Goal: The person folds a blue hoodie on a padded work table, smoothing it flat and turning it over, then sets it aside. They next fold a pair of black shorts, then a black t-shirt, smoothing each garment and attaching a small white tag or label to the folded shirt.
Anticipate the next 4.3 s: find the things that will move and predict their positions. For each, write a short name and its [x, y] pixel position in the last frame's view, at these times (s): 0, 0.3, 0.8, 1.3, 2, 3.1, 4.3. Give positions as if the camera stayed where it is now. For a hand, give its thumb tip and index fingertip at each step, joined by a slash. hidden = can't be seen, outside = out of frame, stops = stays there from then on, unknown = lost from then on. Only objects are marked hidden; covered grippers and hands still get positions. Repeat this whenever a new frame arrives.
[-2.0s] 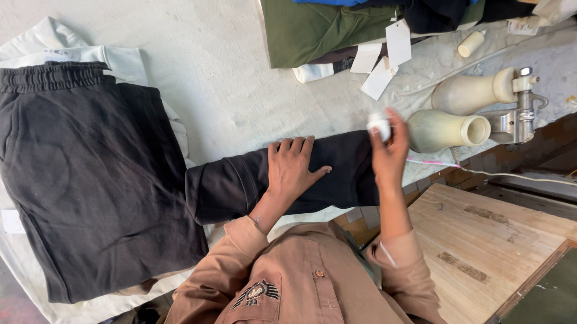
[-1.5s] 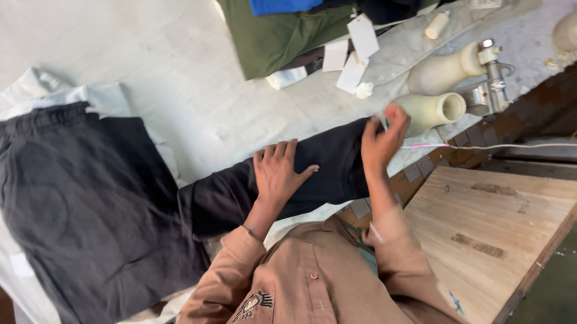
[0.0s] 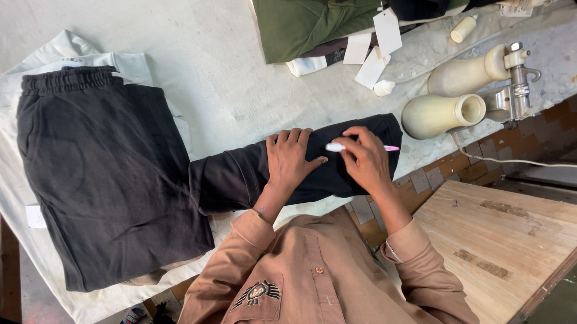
pink and white toothbrush: [362, 148] [361, 141] [358, 135] [353, 136] [358, 126] [347, 138] [346, 133]
left hand: [324, 162]/[308, 132] [323, 160]/[306, 130] [318, 159]/[313, 145] [313, 165]/[314, 157] [323, 153]/[295, 134] [325, 162]/[292, 130] [320, 154]/[283, 128]
right hand: [343, 148]/[338, 140] [338, 144]/[332, 131] [336, 136]/[331, 133] [330, 139]/[327, 139] [346, 133]/[336, 122] [337, 140]/[326, 134] [349, 135]/[338, 122]

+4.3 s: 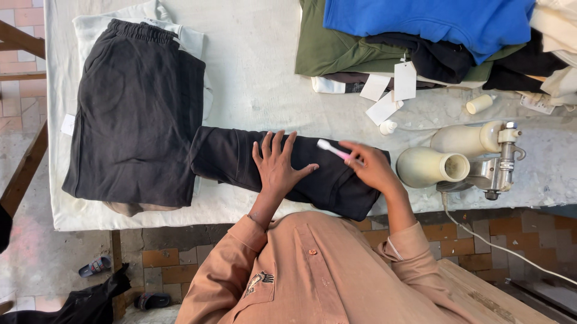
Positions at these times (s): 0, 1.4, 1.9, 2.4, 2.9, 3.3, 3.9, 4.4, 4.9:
pink and white toothbrush: [343, 155] [335, 145] [353, 145] [358, 147] [350, 151] [343, 152] [334, 157] [362, 121] [362, 121]
left hand: [317, 168]/[293, 134] [317, 173]/[289, 133] [317, 176]/[288, 134] [315, 181]/[287, 134] [315, 180]/[288, 134] [316, 180]/[289, 134] [315, 180]/[285, 133] [311, 177]/[290, 141] [309, 178]/[290, 144]
right hand: [349, 161]/[342, 147] [337, 149]/[335, 142] [353, 154]/[353, 147] [357, 155]/[357, 148] [352, 159]/[352, 152] [347, 159]/[346, 151] [341, 155]/[339, 149] [339, 153]/[338, 144] [317, 171]/[319, 168]

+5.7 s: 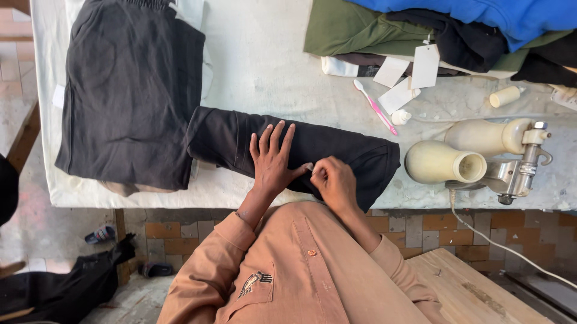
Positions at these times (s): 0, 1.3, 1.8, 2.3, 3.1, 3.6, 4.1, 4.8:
black MIAMI shirt with pink trim: [292, 155] [292, 155] [292, 155] [300, 138] [298, 155] [287, 149] [303, 123] [290, 138]
left hand: [311, 167]/[292, 127] [293, 211]/[283, 217] [246, 186]/[245, 178] [244, 148]/[253, 134] [227, 129]/[237, 118] [231, 146]/[251, 128] [233, 105]/[227, 92] [233, 123]/[216, 96]
right hand: [313, 175]/[317, 174] [415, 194]/[414, 209] [366, 210]/[379, 186] [346, 162]/[348, 146] [357, 164]/[359, 142] [340, 177]/[346, 159] [372, 136]/[386, 138] [366, 160]/[377, 158]

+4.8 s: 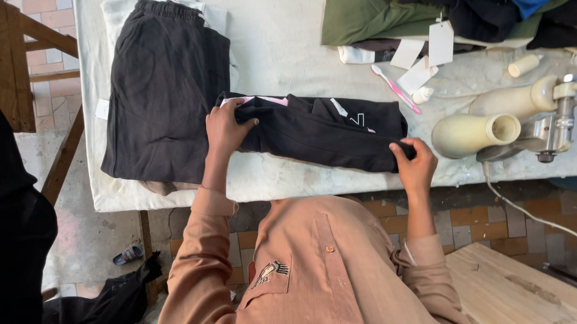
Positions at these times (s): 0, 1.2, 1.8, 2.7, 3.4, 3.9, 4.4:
black MIAMI shirt with pink trim: [314, 131] [310, 132] [306, 158] [331, 9] [318, 128] stops
left hand: [259, 120]/[242, 96] [250, 141]/[241, 120] [230, 194]/[241, 186] [181, 56]/[182, 30] [284, 194]/[280, 181] [322, 180]/[317, 169] [319, 169]/[313, 157]
right hand: [391, 142]/[403, 139] [378, 163]/[392, 156] [375, 199]/[358, 187] [485, 35]/[478, 22] [379, 181]/[374, 172] [340, 175]/[332, 169] [330, 161]/[330, 151]

